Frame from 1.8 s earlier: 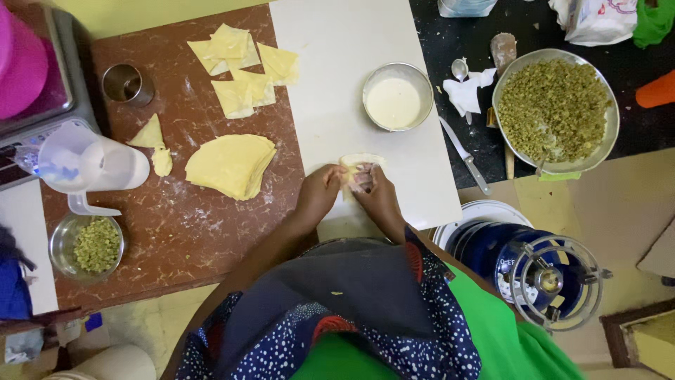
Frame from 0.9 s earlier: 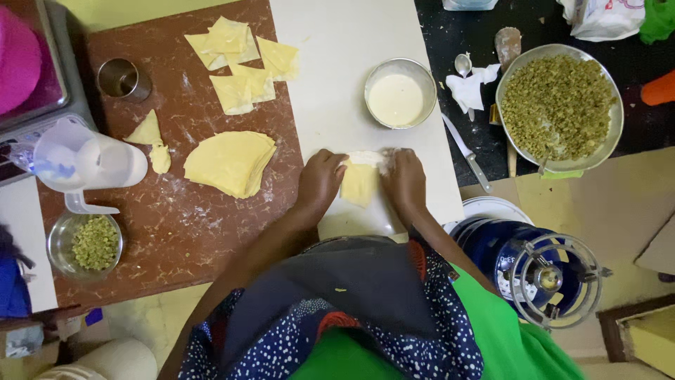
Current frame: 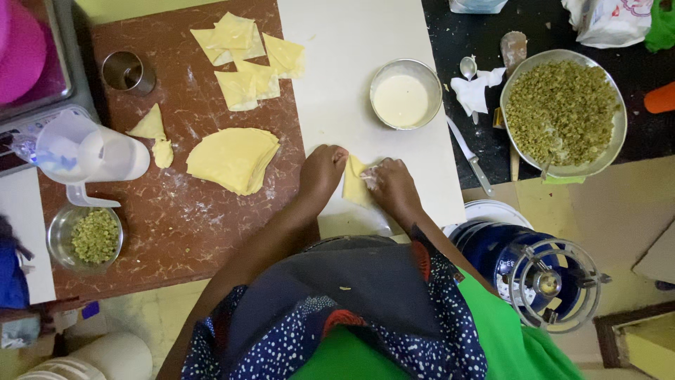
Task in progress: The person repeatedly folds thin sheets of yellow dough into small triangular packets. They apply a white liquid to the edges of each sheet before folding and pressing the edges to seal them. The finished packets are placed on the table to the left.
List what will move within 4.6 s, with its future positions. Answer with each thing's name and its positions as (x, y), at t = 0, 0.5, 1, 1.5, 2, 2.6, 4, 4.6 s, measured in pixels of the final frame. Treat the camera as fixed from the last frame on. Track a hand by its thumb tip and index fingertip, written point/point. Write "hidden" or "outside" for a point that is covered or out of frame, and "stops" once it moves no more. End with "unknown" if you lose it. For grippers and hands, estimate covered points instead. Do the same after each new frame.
thin yellow dough sheet: (356, 180) (355, 180) (358, 181) (360, 185) (312, 108) (289, 77) stops
thin yellow dough sheet: hidden hidden hidden hidden hidden (244, 157) (350, 166) (354, 170)
left hand: (343, 159)/(343, 156) (345, 154)/(344, 155) (341, 153)/(344, 154) (350, 160)/(351, 153) (299, 89)/(303, 87) (200, 150)/(197, 145) (338, 190)/(332, 184) (338, 193)/(336, 176)
right hand: (369, 186)/(371, 176) (368, 189)/(368, 179) (371, 211)/(376, 203) (385, 183)/(392, 175) (381, 186)/(392, 178) (384, 182)/(396, 175) (395, 139)/(408, 117) (367, 159)/(378, 144)

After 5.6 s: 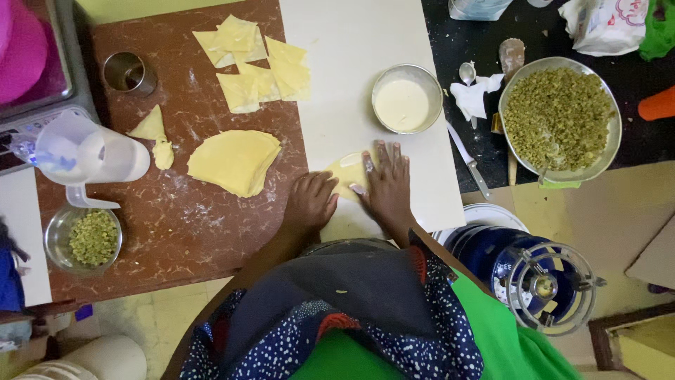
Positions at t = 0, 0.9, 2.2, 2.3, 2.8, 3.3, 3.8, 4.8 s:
left hand: (338, 195)/(337, 181) (337, 194)/(337, 180) (337, 195)/(335, 181) (337, 194)/(335, 181) (337, 194)/(335, 180) (327, 182)/(319, 178) (333, 173)/(330, 154) (343, 162)/(341, 159)
right hand: (350, 187)/(363, 153) (389, 145)/(407, 127) (338, 194)/(340, 163) (338, 191)/(343, 157) (354, 184)/(377, 152) (402, 134)/(411, 136) (369, 176)/(380, 156) (357, 182)/(363, 179)

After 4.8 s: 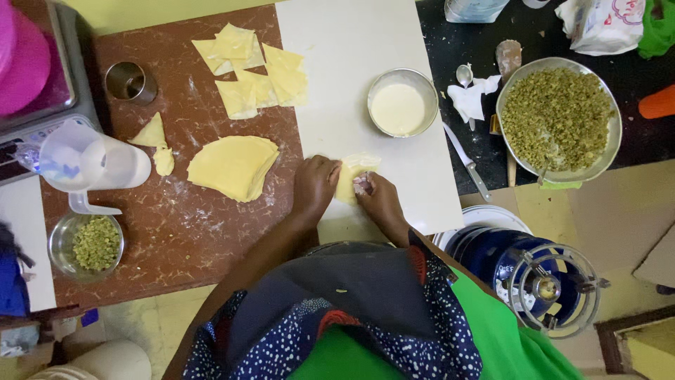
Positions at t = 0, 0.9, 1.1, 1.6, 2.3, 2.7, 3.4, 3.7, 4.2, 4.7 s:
thin yellow dough sheet: (353, 176) (352, 180) (351, 181) (348, 183) (348, 184) (351, 188) (267, 98) stops
left hand: (341, 167)/(339, 164) (340, 169)/(339, 160) (339, 166)/(337, 164) (336, 161)/(336, 162) (338, 159)/(337, 160) (340, 165)/(340, 160) (257, 95)/(258, 85) (208, 128)/(207, 125) (210, 161)/(201, 158) (212, 162)/(207, 156)
right hand: (355, 186)/(361, 183) (369, 170)/(377, 167) (366, 177)/(372, 167) (359, 190)/(359, 182) (362, 197)/(361, 189) (378, 206)/(379, 193) (382, 197)/(394, 183) (383, 195)/(397, 183) (384, 188)/(398, 194) (380, 189)/(392, 188)

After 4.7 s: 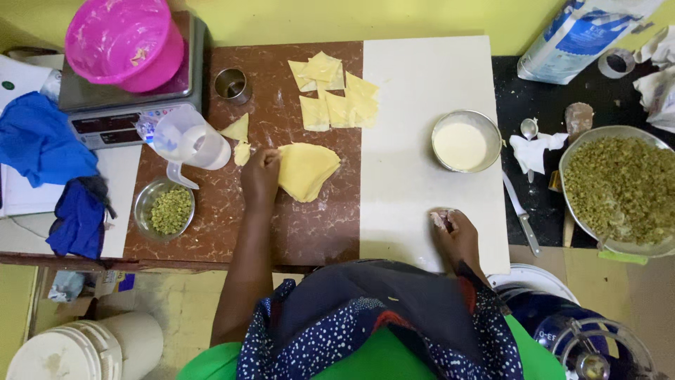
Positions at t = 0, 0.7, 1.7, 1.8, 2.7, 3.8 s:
thin yellow dough sheet: (306, 169) (372, 190) (377, 199) (383, 200) (397, 209) (405, 214)
left hand: (281, 161)/(278, 155) (390, 200)/(390, 186) (352, 201)/(349, 202) (365, 214)/(363, 211) (388, 229)/(389, 216) (393, 229)/(393, 206)
right hand: (427, 216)/(439, 218) (428, 213)/(436, 216) (402, 222)/(402, 218) (410, 213)/(412, 214) (410, 205)/(417, 193) (405, 228)/(424, 198)

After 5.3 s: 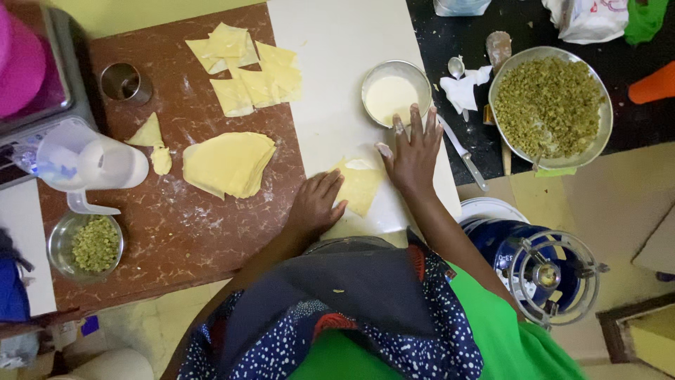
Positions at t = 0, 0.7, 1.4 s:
left hand: (346, 201)/(342, 178) (347, 200)/(342, 178) (331, 186)/(325, 179)
right hand: (376, 146)/(396, 116) (353, 191)/(364, 163) (389, 157)/(406, 139)

